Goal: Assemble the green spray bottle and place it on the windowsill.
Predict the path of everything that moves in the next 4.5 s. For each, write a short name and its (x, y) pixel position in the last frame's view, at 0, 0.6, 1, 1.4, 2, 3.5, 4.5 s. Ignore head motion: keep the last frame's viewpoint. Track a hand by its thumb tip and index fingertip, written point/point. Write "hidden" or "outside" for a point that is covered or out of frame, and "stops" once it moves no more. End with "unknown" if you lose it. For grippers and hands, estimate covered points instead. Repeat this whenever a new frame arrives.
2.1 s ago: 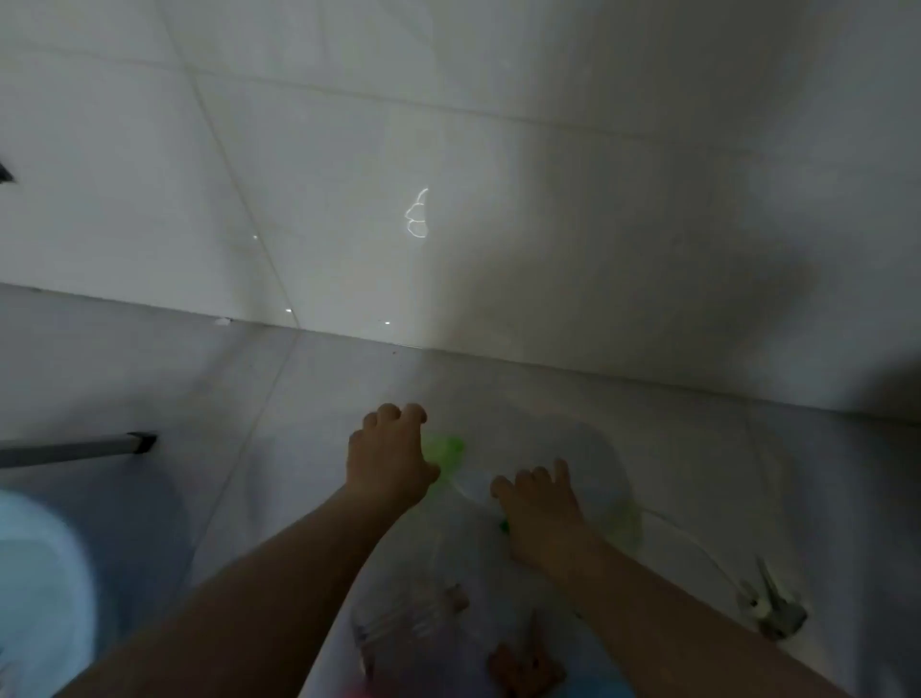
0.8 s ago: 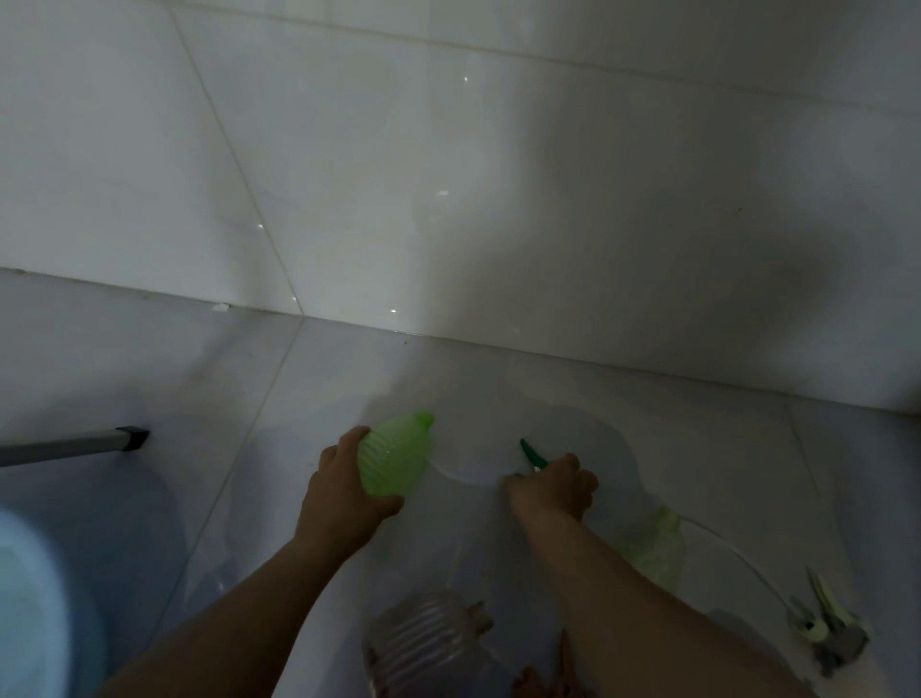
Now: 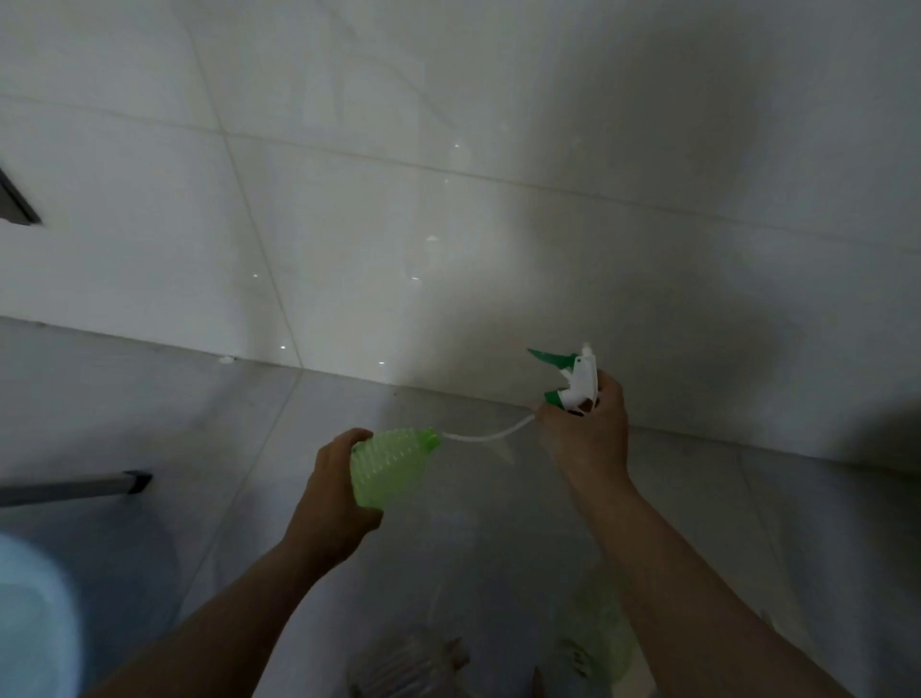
green ribbed bottle: (390, 465) (481, 408) (520, 400) (535, 413) (610, 407) (645, 358) (671, 358)
white and green spray head: (577, 379) (600, 345) (674, 317) (710, 313) (780, 316) (821, 312) (841, 209)
left hand: (380, 521)/(370, 439) (472, 479)/(474, 374) (473, 354)/(510, 394) (483, 345)/(548, 457) (601, 436)/(590, 391) (617, 436)/(590, 305) (664, 454)/(616, 340)
right hand: (537, 402)/(576, 370) (540, 387)/(565, 341) (620, 377)/(614, 346) (663, 393)/(642, 334) (718, 344)/(683, 335) (731, 315)/(714, 340) (770, 256)/(751, 284)

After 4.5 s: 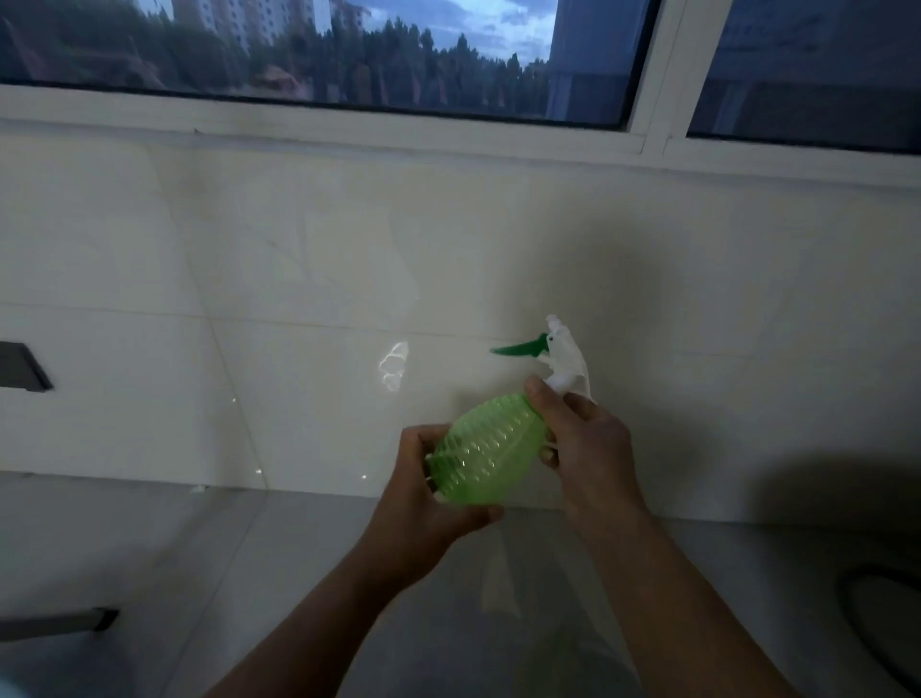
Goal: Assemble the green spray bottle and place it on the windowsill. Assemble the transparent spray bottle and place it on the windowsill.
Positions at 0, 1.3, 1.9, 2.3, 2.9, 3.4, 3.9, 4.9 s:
green ribbed bottle: (488, 449) (428, 93) (429, 86) (429, 86) hidden hidden hidden hidden
white and green spray head: (560, 354) outside outside outside hidden hidden hidden hidden
transparent yellowish bottle: (554, 663) (554, 663) (554, 663) (554, 663) (554, 663) (554, 663) (569, 669) (502, 607)
gray and yellow spray head: hidden hidden hidden (728, 692) (728, 692) outside (700, 693) (667, 591)
left hand: (498, 515)/(460, 440) (462, 132)/(403, 103) (465, 110)/(436, 29) (504, 216)/(514, 171) (545, 561)/(549, 521) outside/(523, 614) outside/(532, 633) (462, 664)/(483, 577)
right hand: (527, 383)/(526, 398) (453, 143)/(435, 97) (476, 107)/(472, 65) (528, 212)/(507, 178) (593, 526)/(580, 514) (704, 659)/(710, 646) outside (622, 609)/(650, 601)

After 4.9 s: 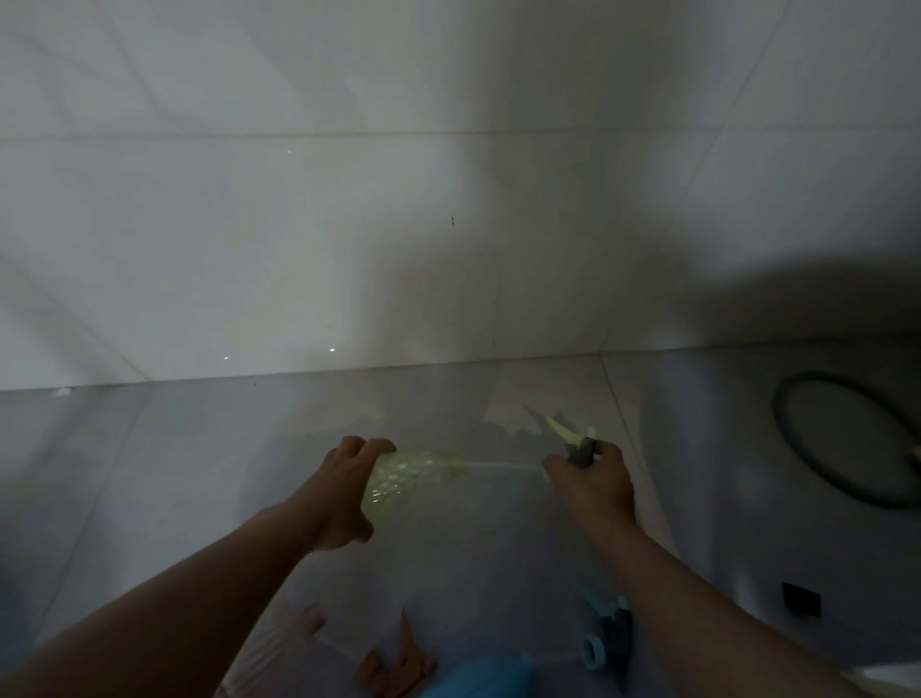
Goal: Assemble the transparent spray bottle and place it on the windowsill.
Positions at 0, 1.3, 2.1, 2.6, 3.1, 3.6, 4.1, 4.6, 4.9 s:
transparent yellowish bottle: (407, 479) (394, 427) (417, 404) (428, 401) (428, 383) (442, 386) (451, 379) outside outside
gray and yellow spray head: (578, 448) (489, 375) (529, 350) (543, 363) (535, 340) (552, 324) (526, 216) hidden hidden
left hand: (370, 538)/(393, 449) (345, 386)/(373, 455) (382, 399)/(369, 366) (405, 430)/(370, 368) (419, 445)/(367, 353) (439, 456)/(386, 363) (458, 443)/(431, 366) outside outside
right hand: (546, 460)/(578, 446) (480, 395)/(497, 350) (496, 368)/(495, 372) (504, 347)/(507, 363) (508, 342)/(496, 353) (529, 320)/(514, 343) (517, 273)/(489, 286) outside outside

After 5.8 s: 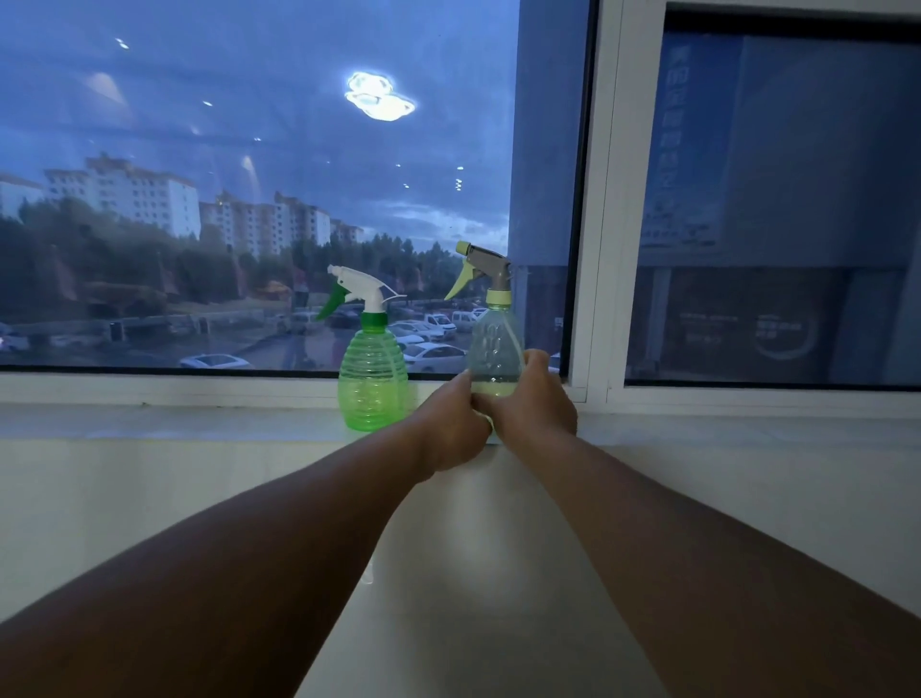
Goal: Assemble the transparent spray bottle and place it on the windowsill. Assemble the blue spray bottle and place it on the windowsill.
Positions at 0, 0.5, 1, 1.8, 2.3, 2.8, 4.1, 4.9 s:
left hand: (471, 427)/(497, 390) (495, 417)/(491, 358) (588, 656)/(601, 591) outside unknown
right hand: (462, 392)/(518, 365) (494, 393)/(549, 342) (594, 630)/(620, 574) outside outside outside outside outside

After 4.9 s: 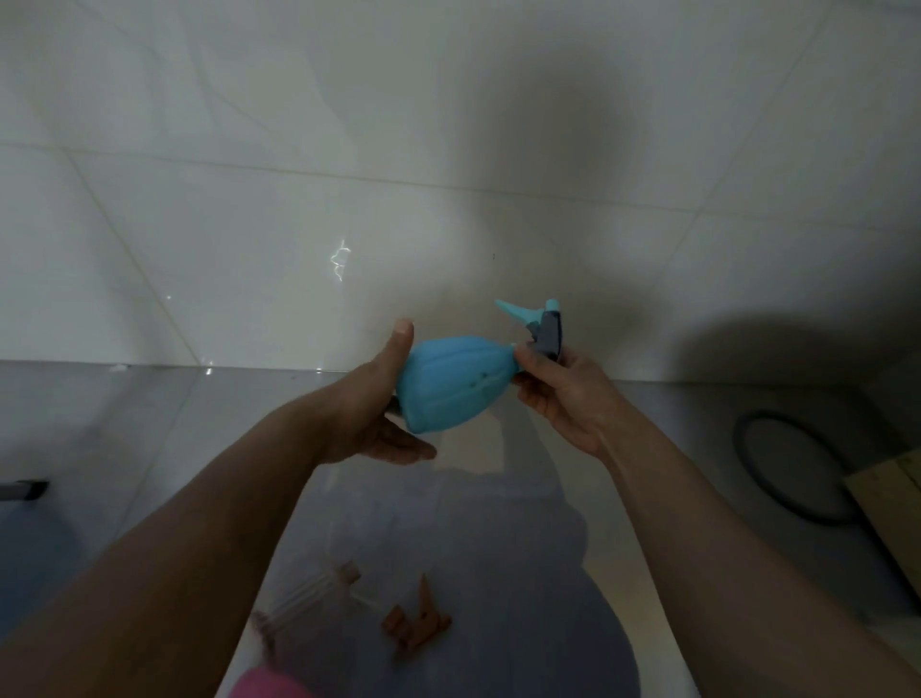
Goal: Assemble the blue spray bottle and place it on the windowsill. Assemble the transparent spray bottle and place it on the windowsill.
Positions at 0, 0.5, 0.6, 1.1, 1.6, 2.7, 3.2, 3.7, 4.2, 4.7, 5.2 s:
blue bottle: (453, 383) (467, 366) (471, 349) (477, 324) (541, 47) outside outside outside hidden hidden hidden
gray and blue spray head: (544, 328) (551, 290) (562, 295) (569, 249) outside outside outside outside hidden hidden hidden
clear ribbed bottle: (302, 607) (302, 607) (302, 607) (302, 607) (302, 607) (302, 607) (302, 607) (302, 607) (302, 607) (302, 607) (312, 589)
orange spray head: (419, 625) (419, 625) (419, 625) (419, 625) (419, 625) (419, 625) (419, 625) (419, 625) (419, 625) (419, 625) (394, 620)
left hand: (414, 322)/(441, 368) (432, 337)/(450, 358) (467, 385)/(440, 323) (474, 336)/(446, 297) (552, 173)/(478, 95) outside outside outside (359, 366)/(383, 323) (325, 581)/(318, 497) (308, 643)/(306, 547)
right hand: (517, 347)/(514, 344) (516, 309)/(520, 317) (521, 302)/(530, 319) (538, 269)/(535, 278) (490, 89)/(563, 84) outside outside outside (383, 314)/(393, 279) (388, 552)/(398, 529) (401, 607)/(410, 598)

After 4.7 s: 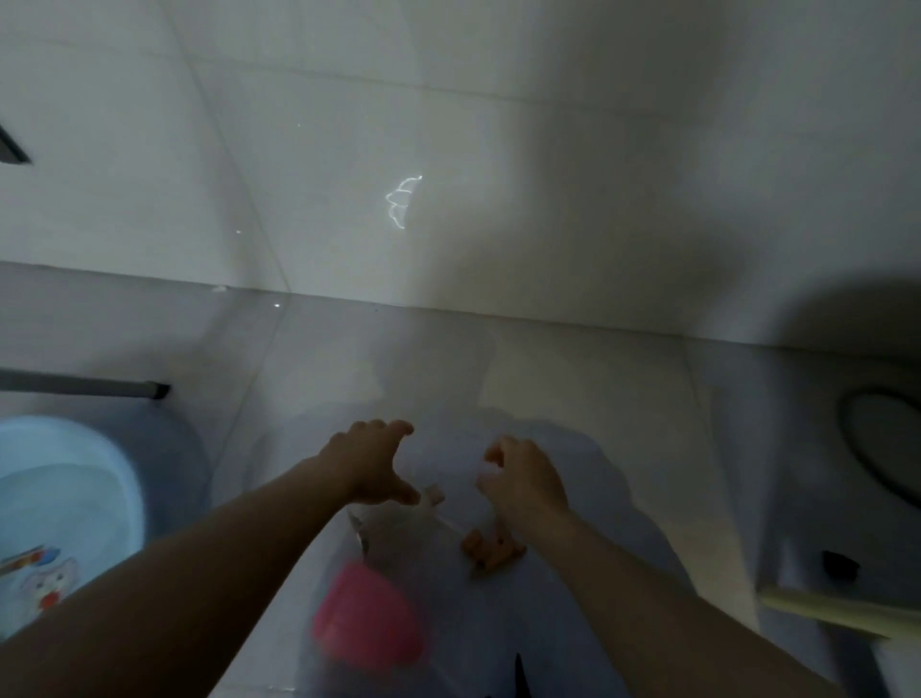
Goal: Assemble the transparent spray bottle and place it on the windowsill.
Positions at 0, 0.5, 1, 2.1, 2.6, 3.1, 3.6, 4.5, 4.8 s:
clear ribbed bottle: (393, 525) (405, 505) (373, 423) (372, 390) (426, 391) (443, 358) (471, 326) (449, 303) (497, 335)
orange spray head: (494, 550) (474, 541) (507, 455) (533, 444) (521, 380) (543, 348) (562, 349) (537, 226) (577, 242)
left hand: (420, 498)/(409, 423) (400, 549)/(394, 467) (373, 424)/(346, 406) (332, 350)/(365, 374) (402, 335)/(424, 380) (418, 309)/(454, 359) (440, 267)/(479, 312) (426, 272)/(471, 327) (495, 316)/(519, 387)
right hand: (478, 479)/(485, 460) (482, 531)/(488, 525) (504, 460)/(512, 455) (504, 424)/(504, 424) (500, 408)/(499, 383) (505, 345)/(506, 344) (523, 336)/(533, 337) (605, 236)/(551, 226) (562, 266)/(535, 264)

